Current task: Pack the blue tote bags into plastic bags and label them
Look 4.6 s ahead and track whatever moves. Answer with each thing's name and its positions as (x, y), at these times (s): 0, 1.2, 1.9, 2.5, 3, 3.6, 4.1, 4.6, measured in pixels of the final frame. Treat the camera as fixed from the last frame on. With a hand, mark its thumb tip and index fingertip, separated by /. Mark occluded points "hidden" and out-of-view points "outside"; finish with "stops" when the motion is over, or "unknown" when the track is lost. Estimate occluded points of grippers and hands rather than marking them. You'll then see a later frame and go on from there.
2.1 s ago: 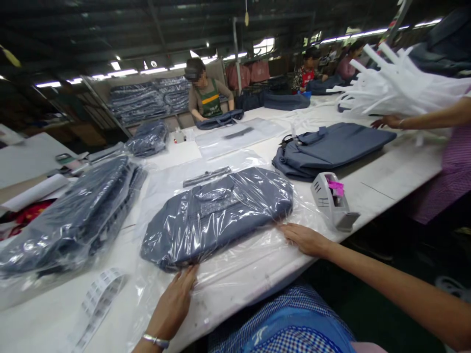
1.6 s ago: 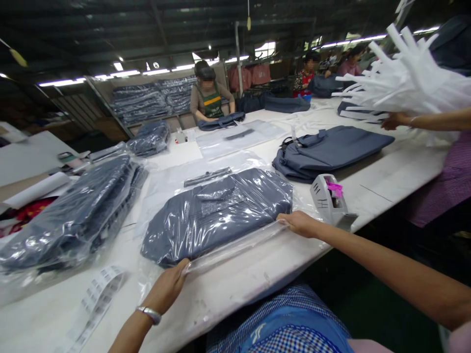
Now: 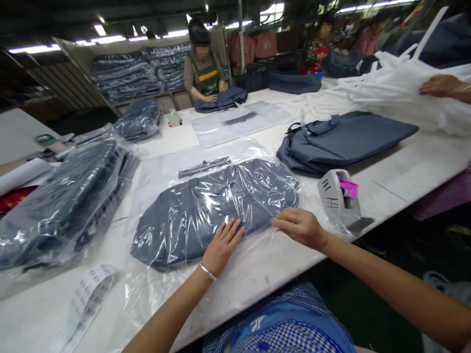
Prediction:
blue tote bag in clear plastic bag: (216, 214) (232, 207) (239, 203) (237, 203) (235, 205) (214, 211) (204, 213) (202, 214)
left hand: (230, 241)/(245, 228) (157, 276)/(163, 265) (145, 250)/(147, 253) (145, 240)/(135, 250) (125, 231)/(128, 236) (193, 236)/(194, 225) (196, 240)/(200, 226) (192, 242)/(201, 231)
right hand: (277, 228)/(270, 225) (254, 201)/(260, 204) (257, 200)/(261, 203) (256, 199)/(260, 203) (256, 199)/(259, 202) (254, 198)/(256, 200) (274, 191)/(270, 185) (321, 195)/(318, 197)

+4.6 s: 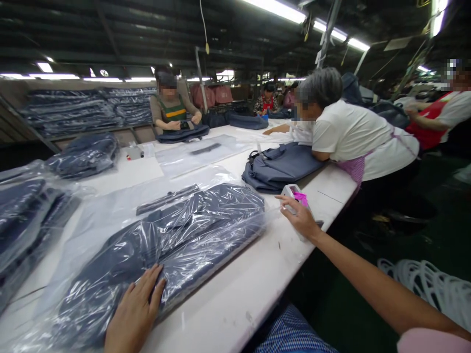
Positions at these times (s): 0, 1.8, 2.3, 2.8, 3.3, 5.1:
right hand: (281, 208)/(279, 210) (314, 212)/(312, 211) (328, 221)/(323, 221) (315, 243)/(315, 248) (271, 231)/(274, 234) (321, 206)/(314, 212)

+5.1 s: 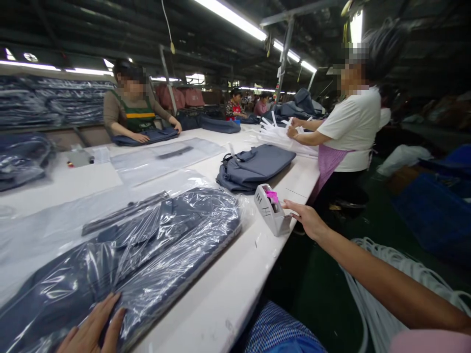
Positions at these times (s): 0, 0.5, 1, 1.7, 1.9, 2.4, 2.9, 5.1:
blue tote bag in clear plastic bag: hidden hidden hidden (117, 277) (67, 301) (87, 290) (125, 268) hidden
right hand: (288, 202)/(283, 208) (288, 229)/(285, 232) (281, 246)/(280, 248) (97, 340)/(110, 334) (65, 342)/(90, 324) (82, 327)/(96, 297) (79, 296)/(102, 286) unknown

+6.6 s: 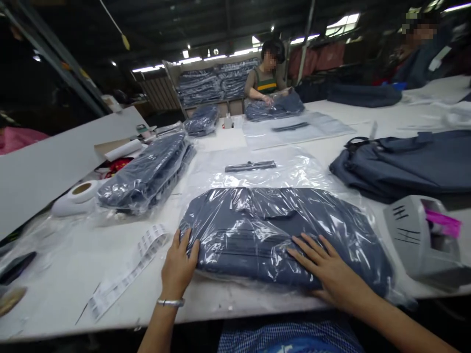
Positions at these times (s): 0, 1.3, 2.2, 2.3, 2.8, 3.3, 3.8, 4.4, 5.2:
blue tote bag in clear plastic bag: (280, 238) (251, 257) stops
strip of barcode labels: (134, 267) (134, 267) (142, 260) (139, 269) (130, 279) (138, 281) (145, 273) (136, 270) (136, 270)
small barcode sticker: hidden hidden hidden hidden hidden (143, 286) (114, 284) (190, 273) (271, 240)
left hand: (197, 242)/(190, 230) (96, 294)/(88, 288) (135, 254)/(139, 255) (130, 264)/(138, 260) (144, 291)/(142, 272) (138, 288)/(137, 273) (102, 293)/(98, 281) (186, 292)/(186, 279) (267, 242)/(259, 223)
right hand: (310, 284)/(289, 251) (278, 278)/(262, 264) (141, 294)/(153, 272) (138, 289)/(149, 272) (136, 295)/(148, 287) (138, 297)/(152, 290) (149, 265)/(151, 265) (192, 287)/(190, 278) (277, 243)/(274, 241)

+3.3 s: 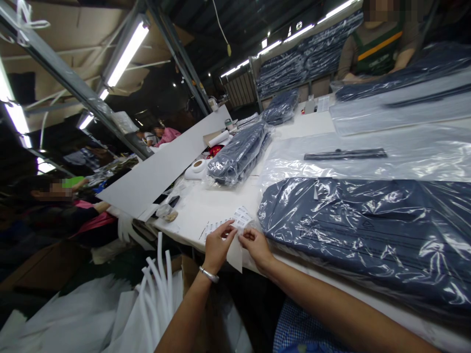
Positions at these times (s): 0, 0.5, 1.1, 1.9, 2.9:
small barcode sticker: (238, 230) (222, 222) (281, 232) (381, 233) (360, 208)
left hand: (236, 230)/(235, 221) (219, 224)/(214, 218) (274, 245)/(277, 234) (375, 234)/(361, 212) (355, 214)/(364, 198)
right hand: (237, 236)/(243, 236) (240, 219)/(240, 221) (287, 240)/(280, 235) (394, 237)/(388, 235) (368, 210)/(367, 212)

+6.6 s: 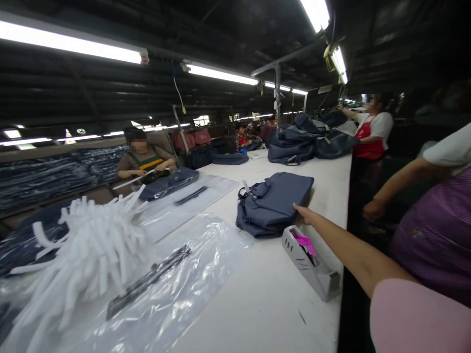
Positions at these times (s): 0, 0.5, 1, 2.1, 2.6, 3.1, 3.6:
blue tote bag with hang tag: (276, 199) (275, 196) (249, 191) outside outside outside outside
right hand: (292, 203)/(294, 204) (285, 199)/(284, 201) (251, 188)/(251, 184) outside outside outside outside

